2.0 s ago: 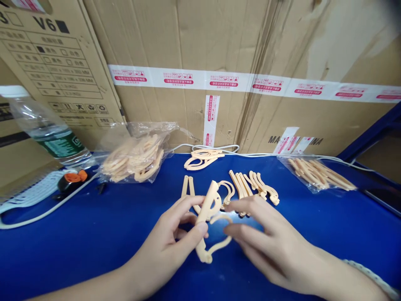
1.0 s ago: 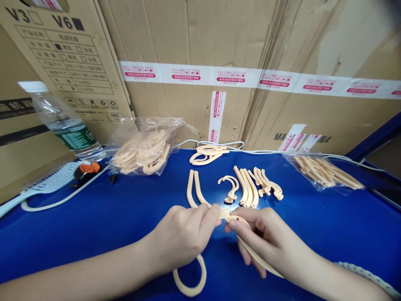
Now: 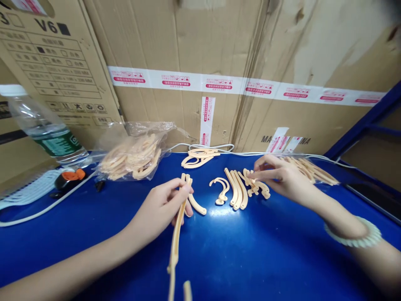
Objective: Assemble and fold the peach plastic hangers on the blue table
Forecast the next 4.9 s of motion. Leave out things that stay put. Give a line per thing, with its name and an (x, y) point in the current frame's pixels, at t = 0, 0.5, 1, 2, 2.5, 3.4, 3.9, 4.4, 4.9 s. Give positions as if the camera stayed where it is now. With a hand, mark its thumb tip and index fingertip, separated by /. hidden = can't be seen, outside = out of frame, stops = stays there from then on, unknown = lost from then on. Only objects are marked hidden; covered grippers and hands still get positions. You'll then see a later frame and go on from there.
peach folding hanger body: (177, 226) (189, 199) (200, 193) (165, 179) (177, 205) (180, 178) (179, 178) (176, 189) (176, 189)
small black clip: (100, 185) (100, 185) (100, 185) (100, 185) (100, 185) (100, 185) (100, 185) (100, 185) (93, 178)
peach hanger hook: (179, 288) (232, 192) (227, 219) (225, 202) (221, 199) (224, 188) stops
left hand: (195, 184)/(194, 195) (182, 176)/(179, 187) (191, 197)/(183, 167) (189, 204)/(189, 212) (185, 216)/(193, 201) (193, 202)/(198, 194) (196, 214)/(200, 192) (96, 174)/(85, 181) (91, 174)/(85, 177)
right hand: (257, 176)/(248, 180) (257, 180)/(239, 175) (228, 216)/(220, 207) (225, 209)/(226, 207) (224, 200)/(219, 197) (259, 196)/(252, 191) (259, 189)/(257, 184) (258, 173)/(259, 173) (255, 176)/(254, 177)

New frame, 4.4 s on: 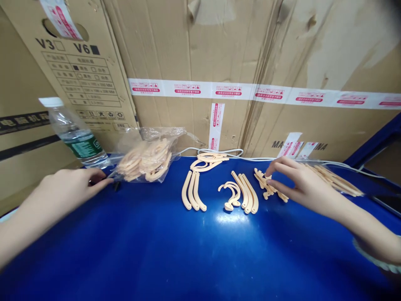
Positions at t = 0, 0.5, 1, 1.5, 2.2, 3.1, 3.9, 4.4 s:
peach folding hanger body: (214, 157) (214, 157) (214, 157) (214, 157) (214, 157) (214, 156) (218, 179) (206, 200)
small black clip: (117, 186) (112, 179) (92, 168) hidden hidden hidden hidden hidden
peach hanger arm: hidden hidden hidden hidden hidden hidden (224, 185) (228, 217)
left hand: (114, 176)/(105, 182) (109, 175)/(104, 178) (100, 160)/(95, 166) unknown
right hand: (268, 180)/(269, 180) (265, 183)/(264, 184) (264, 185)/(262, 185) (265, 185)/(262, 184) (257, 175)/(253, 175) (219, 160)/(220, 155) (243, 168)/(238, 177) (248, 201)/(241, 188)

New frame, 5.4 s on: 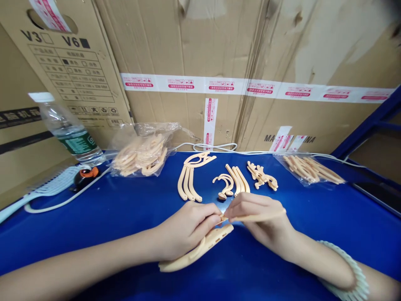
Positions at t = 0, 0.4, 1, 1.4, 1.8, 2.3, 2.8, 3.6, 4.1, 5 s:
peach folding hanger body: (194, 251) (191, 235) (199, 235) (198, 232) (199, 218) (207, 221) (206, 215) (210, 204) (218, 216) (196, 212)
peach hanger arm: (210, 227) (203, 223) (220, 220) (219, 209) (275, 183) (248, 183) stops
peach hanger end clip: (257, 217) (267, 182) (270, 179) hidden hidden hidden hidden hidden hidden hidden
peach hanger end clip: (216, 237) (209, 223) (200, 206) (199, 203) (192, 194) (200, 197) (207, 191) (241, 224) (242, 232) (263, 173)
peach hanger hook: hidden hidden (212, 229) (212, 228) (210, 211) (220, 216) (223, 208) (205, 244) (201, 263) (212, 201)
left hand: (221, 216)/(218, 232) (223, 208)/(220, 223) (209, 186)/(219, 192) (217, 215)/(217, 192) (210, 195)/(210, 206) (217, 204)/(218, 207) (219, 208)/(219, 196) (208, 208)/(219, 194) (216, 220)/(215, 218) (197, 179)/(194, 187)
right hand: (236, 213)/(227, 223) (261, 184)/(255, 191) (265, 173)/(260, 165) (223, 242)/(221, 247) (244, 210)/(240, 219) (257, 187)/(251, 195) (241, 224)/(223, 225) (229, 204)/(225, 209) (226, 223)/(234, 242) (270, 173)/(255, 173)

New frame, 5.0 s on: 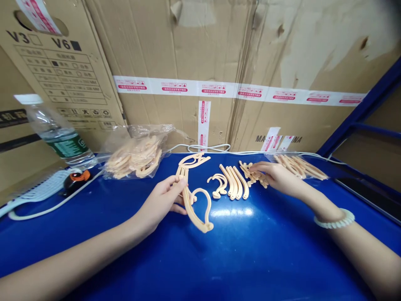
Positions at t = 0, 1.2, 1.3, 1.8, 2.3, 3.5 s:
peach folding hanger body: (190, 211) (180, 202) (177, 198) (166, 182) (166, 185) (166, 185)
peach hanger hook: (206, 199) (224, 206) (222, 211) (217, 189) (216, 188) (218, 185)
left hand: (191, 179)/(188, 187) (205, 227)/(203, 242) (201, 230)/(201, 244) (169, 196)/(174, 200) (98, 178)/(93, 180) (135, 231)/(134, 228)
right hand: (260, 171)/(247, 172) (213, 242)/(215, 240) (214, 237)/(214, 237) (217, 195)/(212, 196) (216, 196)/(210, 193) (172, 264)/(173, 216)

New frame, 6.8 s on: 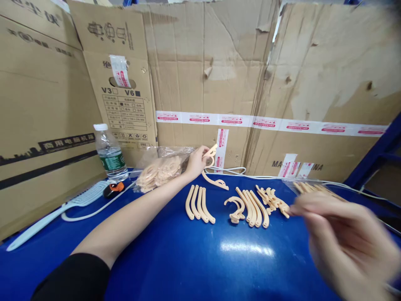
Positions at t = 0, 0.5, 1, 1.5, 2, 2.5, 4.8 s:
peach folding hanger body: (207, 173) (213, 182) (215, 240) (230, 253) (211, 275) (212, 280) (226, 197)
peach hanger end clip: (212, 152) (196, 151) (225, 202) (240, 217) (252, 234) (248, 238) hidden
left hand: (212, 154)/(211, 151) (204, 161)/(195, 154) (227, 213)/(222, 209) (235, 226)/(233, 224) (224, 222)/(232, 211) (225, 233)/(225, 238) (187, 191)/(194, 190)
right hand: (307, 220)/(307, 213) (263, 204)/(264, 190) (250, 223)/(245, 221) (242, 222)/(241, 232) (244, 217)/(239, 227) (237, 234)/(247, 256) unknown

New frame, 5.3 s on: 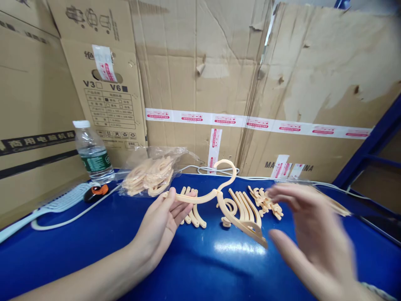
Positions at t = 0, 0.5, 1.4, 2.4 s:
peach folding hanger body: (218, 194) (213, 210) (205, 236) (207, 234)
left hand: (177, 191)/(183, 192) (188, 185)/(179, 192) (214, 224)/(212, 201) (219, 234)/(219, 223)

